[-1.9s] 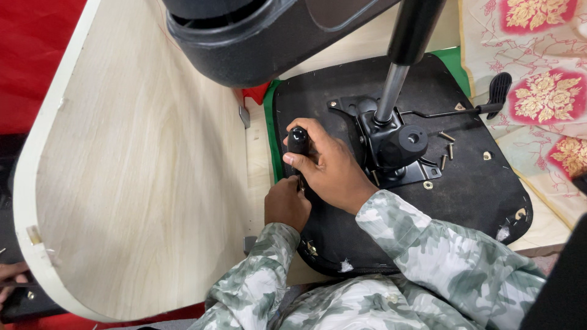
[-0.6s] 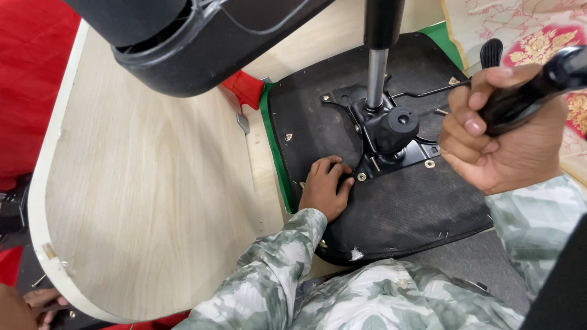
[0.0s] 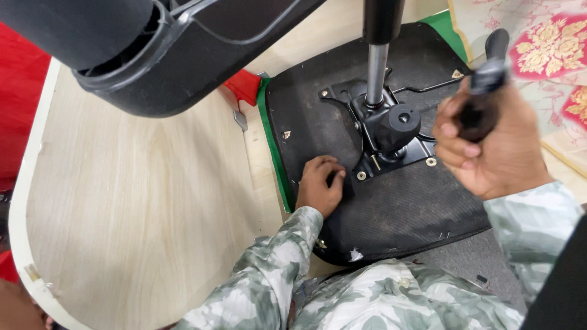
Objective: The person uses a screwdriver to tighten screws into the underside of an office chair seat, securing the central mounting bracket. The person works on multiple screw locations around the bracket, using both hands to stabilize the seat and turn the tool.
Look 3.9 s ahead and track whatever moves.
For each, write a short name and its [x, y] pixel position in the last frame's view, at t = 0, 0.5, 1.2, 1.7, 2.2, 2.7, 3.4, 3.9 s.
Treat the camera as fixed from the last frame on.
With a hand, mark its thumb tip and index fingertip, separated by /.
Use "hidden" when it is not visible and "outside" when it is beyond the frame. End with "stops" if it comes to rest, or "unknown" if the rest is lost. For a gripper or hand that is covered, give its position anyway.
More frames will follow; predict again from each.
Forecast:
black-handled screwdriver: [481, 103] [320, 148] [283, 137] [280, 139] [279, 142] [278, 142] [273, 144] [282, 148]
left hand: [338, 173]/[338, 169] [291, 178]/[298, 168] [305, 179]/[304, 172] [303, 180]/[303, 172] [304, 182]/[301, 171] [304, 182]/[303, 177] [302, 184]/[300, 177] [301, 184]/[299, 169]
right hand: [487, 76]/[460, 105] [316, 140]/[333, 119] [272, 148]/[276, 124] [264, 150]/[264, 127] [270, 121]/[265, 125] [265, 123]/[271, 131] [272, 111]/[263, 139] [268, 119]/[271, 131]

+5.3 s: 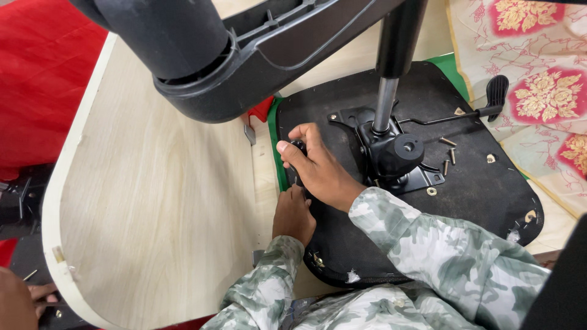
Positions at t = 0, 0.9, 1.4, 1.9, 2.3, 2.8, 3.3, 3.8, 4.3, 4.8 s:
black-handled screwdriver: [297, 160] [299, 155] [291, 168] [290, 169] [288, 173] [363, 149] [429, 189] stops
right hand: [285, 144]/[290, 141] [286, 145]/[283, 140] [280, 152]/[278, 150] [284, 148]/[274, 140] [276, 145]/[275, 146] [341, 108]/[342, 131] [371, 207]/[380, 193] [374, 207]/[384, 197] stops

